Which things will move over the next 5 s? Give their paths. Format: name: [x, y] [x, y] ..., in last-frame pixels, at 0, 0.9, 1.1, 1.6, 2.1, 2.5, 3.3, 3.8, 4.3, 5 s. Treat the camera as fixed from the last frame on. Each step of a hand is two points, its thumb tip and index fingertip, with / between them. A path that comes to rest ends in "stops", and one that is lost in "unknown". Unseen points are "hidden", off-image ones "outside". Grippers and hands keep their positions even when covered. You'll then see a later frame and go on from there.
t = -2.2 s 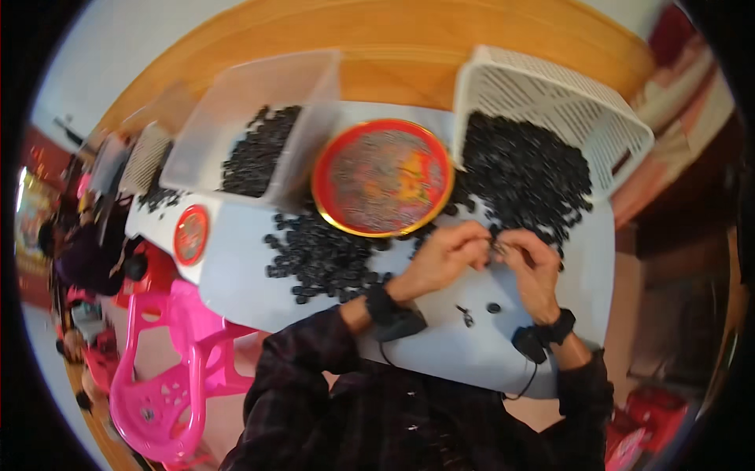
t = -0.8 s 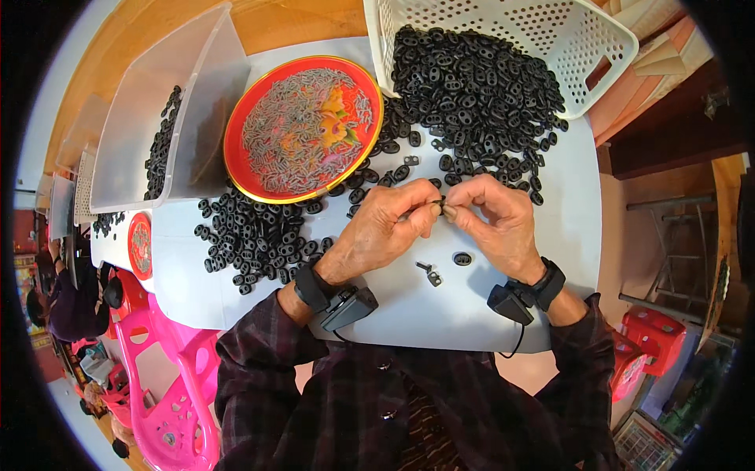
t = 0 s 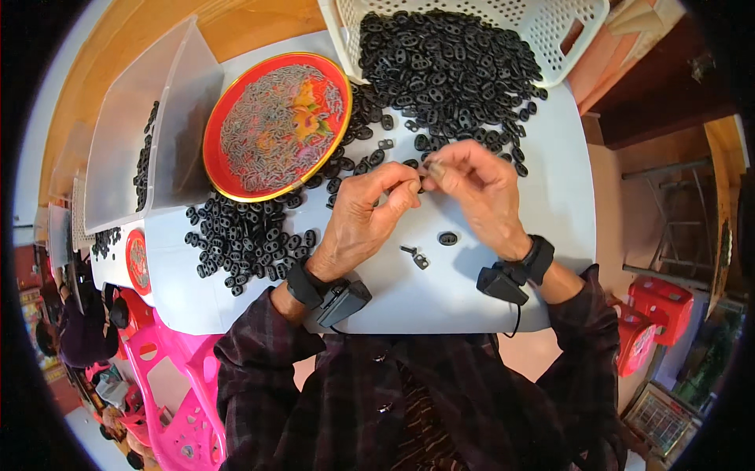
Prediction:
black oval cord-lock housing: [447, 238] [417, 186] [419, 191] [418, 185] [414, 182] [422, 190] [416, 177] [419, 183] [421, 187] [421, 191]
left hand: [411, 193]/[416, 188] [410, 200]/[410, 183] [411, 205]/[414, 186] [407, 196]/[407, 179] [410, 189]/[419, 185] [410, 190]/[418, 194] [402, 180]/[418, 178] [408, 184]/[419, 187] [411, 190]/[418, 197] [409, 191]/[410, 204]
right hand: [437, 169]/[432, 164] [449, 175]/[442, 171] [439, 189]/[431, 180] [448, 176]/[439, 174] [442, 186]/[436, 178] [439, 190]/[432, 181] [435, 196]/[430, 180] [434, 198]/[430, 172] [432, 200]/[426, 171] [428, 212]/[421, 178]

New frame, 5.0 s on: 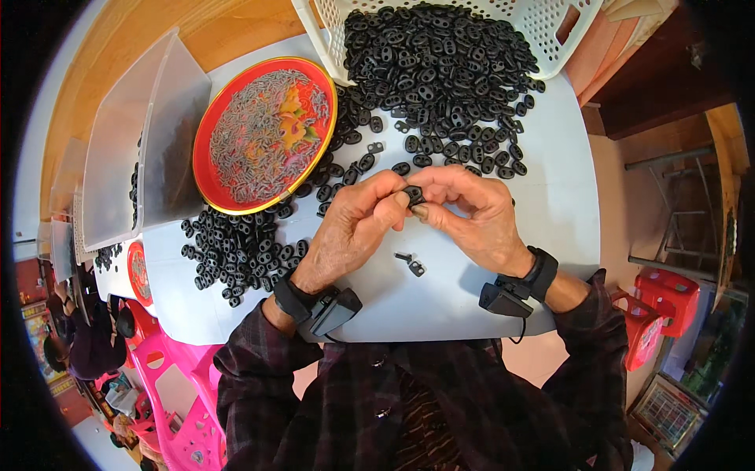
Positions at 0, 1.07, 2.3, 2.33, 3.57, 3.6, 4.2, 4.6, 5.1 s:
small black cord-lock plunger: [375, 147] [375, 147] hidden hidden [407, 183] [409, 182] [416, 185] [457, 242] [457, 252]
left hand: [401, 196]/[403, 209] [411, 199]/[422, 216] [440, 229]/[430, 236] [437, 230]/[428, 235] [393, 174]/[410, 197] [392, 175]/[410, 195] [412, 192]/[422, 210] [439, 248]/[444, 253] [445, 257]/[438, 258]
right hand: [422, 217]/[413, 182] [421, 213]/[418, 191] [364, 135]/[359, 131] [376, 139]/[368, 135] [420, 182]/[411, 170] [421, 180]/[412, 168] [426, 189]/[427, 187] [425, 174]/[423, 176] [402, 154]/[381, 151]

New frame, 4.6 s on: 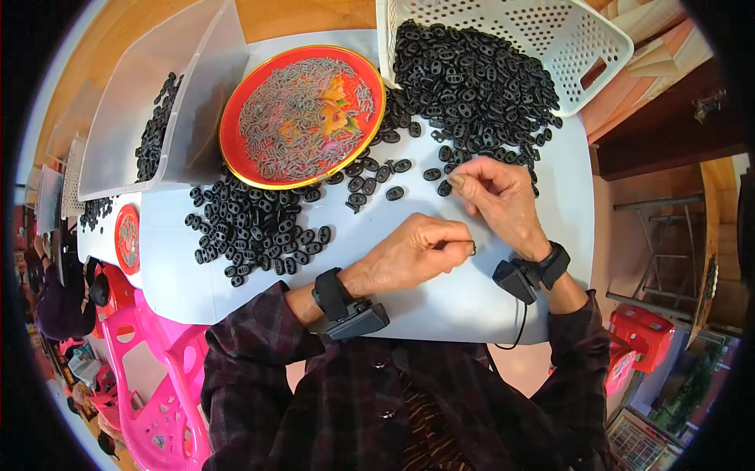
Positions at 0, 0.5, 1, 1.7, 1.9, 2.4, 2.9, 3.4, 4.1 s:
left hand: [457, 251]/[460, 257] [462, 261]/[455, 261] [458, 259]/[456, 262] [453, 260]/[456, 260] [455, 261]/[459, 261] [452, 263]/[459, 263] [455, 262]/[457, 262] [466, 265]/[454, 259] [468, 265]/[455, 261]
right hand: [455, 183]/[452, 184] [436, 161]/[418, 154] [463, 166]/[452, 155] [448, 168]/[442, 163] [437, 163]/[433, 160] [457, 176]/[454, 170] [458, 180]/[455, 176] [377, 110]/[372, 105] [357, 111]/[353, 107]

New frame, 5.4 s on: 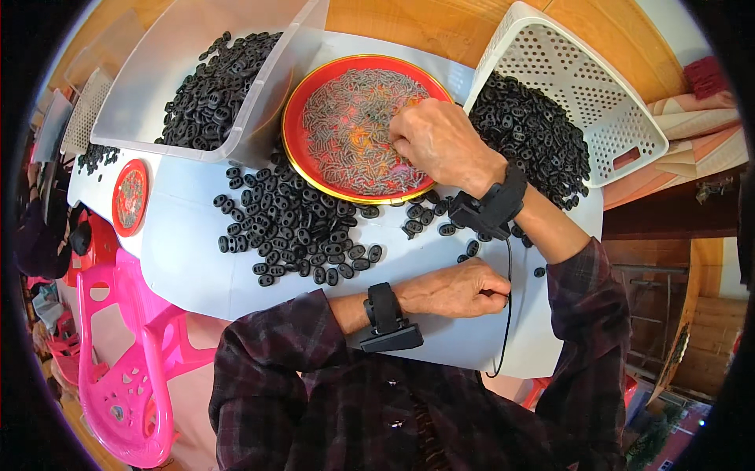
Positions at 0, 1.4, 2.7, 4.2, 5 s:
left hand: [495, 301]/[483, 297] [495, 301]/[481, 294] [490, 241]/[479, 249] [489, 238]/[485, 249] [494, 242]/[490, 252]
right hand: [405, 142]/[406, 138] [406, 132]/[401, 129] [505, 232]/[496, 230] [508, 236]/[497, 229] [505, 239]/[497, 234]

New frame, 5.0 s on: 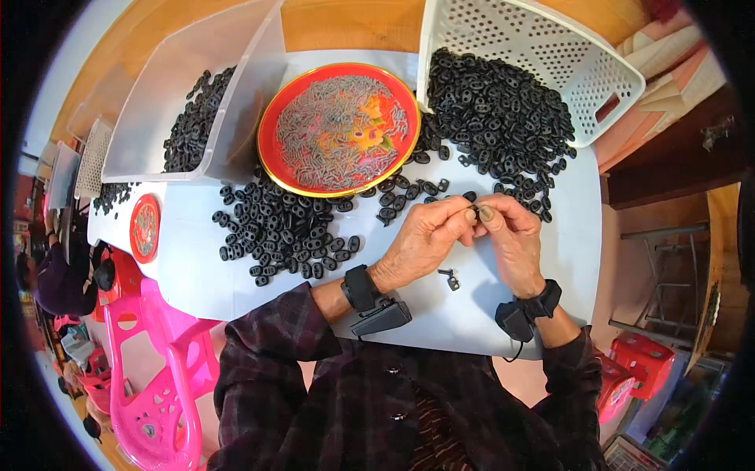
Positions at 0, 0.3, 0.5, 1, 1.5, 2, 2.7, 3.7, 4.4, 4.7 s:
small black cord-lock plunger: [474, 211] [489, 209] [495, 219] [488, 217] [491, 218] [492, 220] [483, 223] [478, 228] [475, 241] hidden
black oval cord-lock housing: hidden hidden hidden hidden [473, 213] [474, 210] [472, 203] [476, 216] [478, 232] [479, 236]
left hand: [470, 217]/[471, 228] [446, 192]/[455, 196] [440, 177]/[444, 177] [436, 207]/[454, 195] [462, 213]/[476, 212] [463, 209]/[478, 206] [462, 210]/[471, 207] [468, 223]/[473, 228] [471, 227]/[470, 244] [471, 231]/[470, 251]
right hand: [483, 213]/[475, 209] [497, 204]/[491, 206] [502, 214]/[495, 214] [493, 223]/[482, 216] [498, 221]/[488, 212] [495, 225]/[489, 218] [490, 226]/[485, 225] [485, 228]/[481, 230] [477, 246]/[482, 217] [480, 246]/[483, 228]

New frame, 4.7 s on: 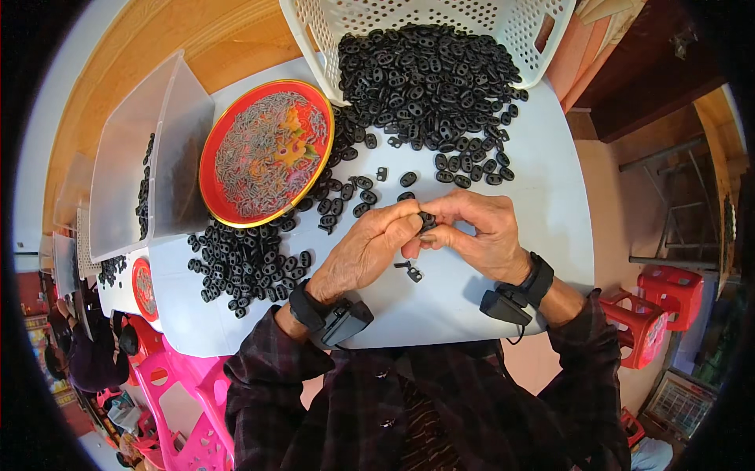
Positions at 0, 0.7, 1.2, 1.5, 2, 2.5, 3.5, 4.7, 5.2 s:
black oval cord-lock housing: [426, 220] [426, 193] [148, 137] hidden hidden hidden hidden hidden hidden
small black cord-lock plunger: [381, 174] [381, 174] [382, 174] [382, 174] [383, 174] [415, 164] [421, 200] [446, 226] hidden
left hand: [415, 217]/[423, 237] [414, 203]/[418, 219] [441, 223]/[433, 237] [446, 234]/[446, 237] [443, 240]/[429, 245] [422, 214]/[429, 224] [419, 206]/[425, 206] [442, 225]/[436, 223] [446, 231]/[439, 227]
right hand: [430, 230]/[425, 211] [431, 199]/[427, 188] [159, 148]/[164, 145] [205, 156]/[216, 156] [393, 173]/[394, 165] [425, 168]/[420, 162] [434, 196]/[429, 196] [317, 136]/[308, 132] [302, 132]/[295, 131]

